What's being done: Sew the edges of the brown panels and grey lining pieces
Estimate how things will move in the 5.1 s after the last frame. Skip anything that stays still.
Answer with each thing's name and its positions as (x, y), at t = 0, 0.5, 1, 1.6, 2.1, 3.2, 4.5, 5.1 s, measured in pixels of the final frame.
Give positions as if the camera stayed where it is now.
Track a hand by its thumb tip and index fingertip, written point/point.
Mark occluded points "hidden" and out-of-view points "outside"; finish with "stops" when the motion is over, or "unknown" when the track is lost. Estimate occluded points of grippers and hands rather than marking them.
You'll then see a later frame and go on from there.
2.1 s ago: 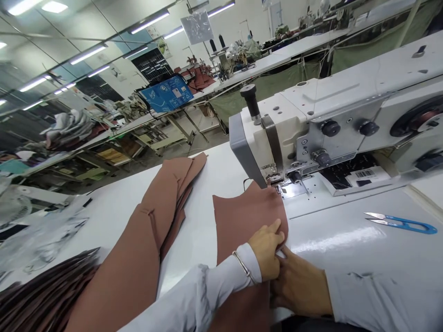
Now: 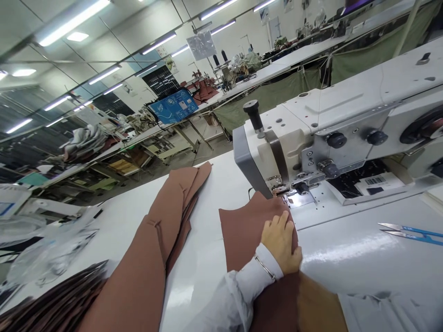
brown panel with grey backing: (260, 258) (261, 257) (262, 267) (265, 254) (268, 253) (276, 257) (278, 250) (279, 251)
thin white backing sheet: (211, 242) (216, 238) (217, 232) (219, 226) (220, 224) (227, 224) (227, 213) (225, 197)
left hand: (298, 251)/(293, 230) (305, 249)/(291, 218) (282, 240)/(288, 216) (282, 228)/(289, 211) (284, 226)/(288, 218) (292, 228)/(287, 228) (286, 222)/(289, 212) (286, 218)/(289, 210)

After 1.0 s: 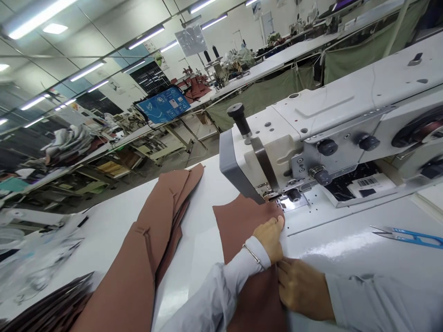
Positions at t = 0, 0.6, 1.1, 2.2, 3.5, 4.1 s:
brown panel with grey backing: (255, 277) (258, 262) (262, 261) (269, 267) (272, 259) (272, 259)
thin white backing sheet: (208, 242) (210, 235) (211, 233) (217, 235) (217, 222) (215, 205)
left hand: (276, 246)/(282, 220) (275, 235)/(282, 215) (277, 232)/(282, 223) (285, 234)/(281, 234) (280, 228)/(283, 217) (280, 223)/(282, 214)
right hand: (277, 283)/(278, 290) (279, 250)/(276, 254) (281, 264)/(278, 259) (304, 273)/(295, 270) (297, 289)/(283, 280) (287, 258)/(281, 256)

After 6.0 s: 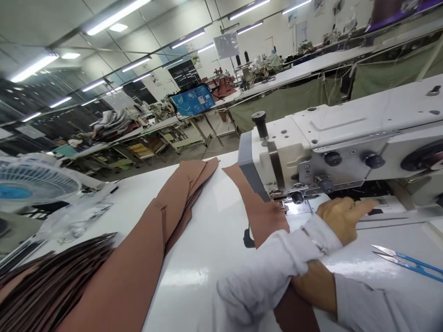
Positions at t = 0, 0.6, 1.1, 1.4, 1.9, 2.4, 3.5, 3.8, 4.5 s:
brown panel with grey backing: (273, 235) (267, 246) (267, 245) (266, 246) (266, 247) (266, 247) (272, 249) (273, 241) (270, 231)
thin white backing sheet: (232, 196) (232, 196) (232, 196) (232, 196) (232, 196) (232, 196) (225, 190) (224, 187) (227, 178)
left hand: (352, 217)/(367, 215) (275, 212)/(278, 210) (275, 214)/(279, 214) (278, 217)/(283, 219) (279, 215)/(283, 217) (279, 215)/(284, 216) (276, 227)/(282, 218) (276, 219)/(282, 210) (272, 209)/(280, 202)
right hand: (281, 270)/(276, 258) (271, 267)/(267, 248) (271, 270)/(265, 250) (271, 269)/(266, 250) (271, 269)/(266, 249) (271, 268)/(266, 249) (282, 256)/(283, 241) (280, 242)/(282, 231) (279, 244)/(274, 228)

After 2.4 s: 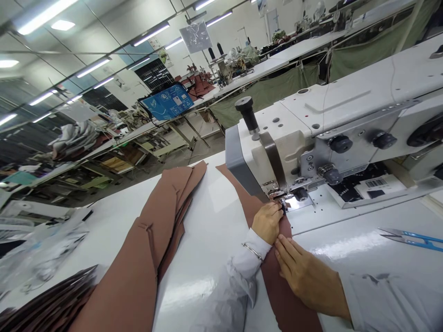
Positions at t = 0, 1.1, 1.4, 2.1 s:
brown panel with grey backing: (273, 251) (280, 252) (279, 243) (274, 231)
thin white backing sheet: (221, 196) (217, 197) (216, 193) (218, 182)
left hand: (281, 213)/(286, 213) (280, 226)/(285, 216) (279, 218)/(283, 207) (272, 207)/(279, 198)
right hand: (281, 272)/(273, 253) (291, 257)/(290, 241) (287, 242)/(287, 230) (285, 244)/(278, 228)

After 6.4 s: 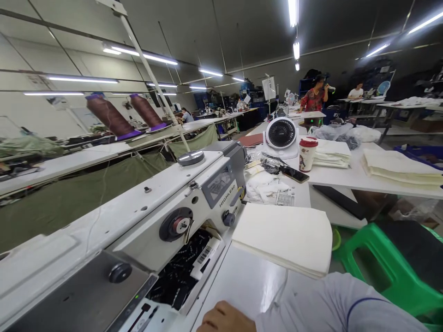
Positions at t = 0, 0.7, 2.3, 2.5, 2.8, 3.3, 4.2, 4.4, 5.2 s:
white barcode label: (205, 256) (205, 256) (205, 256) (205, 256) (216, 250) outside outside outside outside

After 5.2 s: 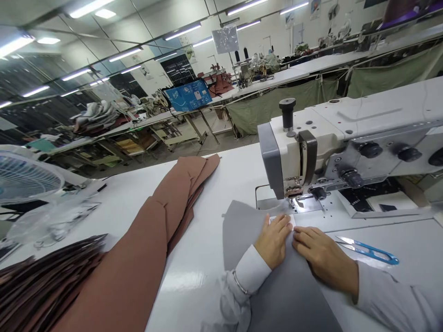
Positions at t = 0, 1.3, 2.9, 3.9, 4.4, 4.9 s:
brown panel with grey backing: (280, 277) (279, 265) (247, 295) hidden hidden hidden
white barcode label: (282, 222) (278, 202) (257, 222) hidden hidden hidden
blue thread snips: (368, 251) (368, 251) (303, 245) (268, 236) (322, 237) (355, 244)
left hand: (283, 239)/(295, 229) (280, 212)/(290, 205) (262, 257)/(263, 238) unknown
right hand: (302, 248)/(291, 247) (301, 241)/(291, 238) (307, 258)/(295, 240) (263, 238)/(262, 232) (318, 244)/(316, 233) unknown

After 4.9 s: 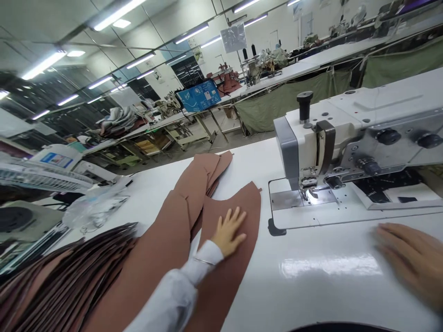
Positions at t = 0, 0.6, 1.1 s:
blue thread snips: (370, 232) (423, 243) (423, 243)
brown panel with grey backing: (225, 254) (265, 255) (272, 249)
left hand: (238, 232)/(241, 212) (297, 229)/(301, 210) (301, 216)/(302, 199)

